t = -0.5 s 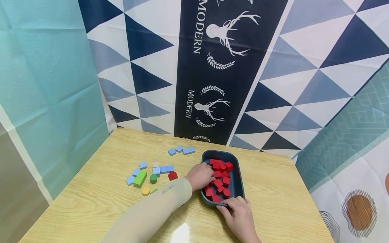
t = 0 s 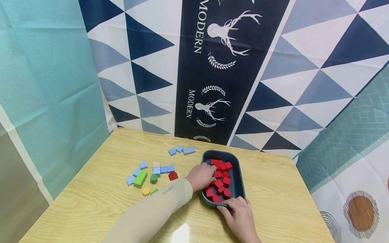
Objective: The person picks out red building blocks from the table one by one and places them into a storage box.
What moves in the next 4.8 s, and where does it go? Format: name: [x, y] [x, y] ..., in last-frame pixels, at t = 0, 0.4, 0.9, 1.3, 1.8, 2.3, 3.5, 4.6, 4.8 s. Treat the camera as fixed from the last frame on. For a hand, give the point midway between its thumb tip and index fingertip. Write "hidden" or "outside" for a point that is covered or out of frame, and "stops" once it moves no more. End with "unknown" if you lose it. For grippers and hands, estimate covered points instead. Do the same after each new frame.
left hand: [221, 176] [221, 177] [218, 172] [187, 161] [184, 178] [181, 179] [182, 180] [237, 189] [233, 187]

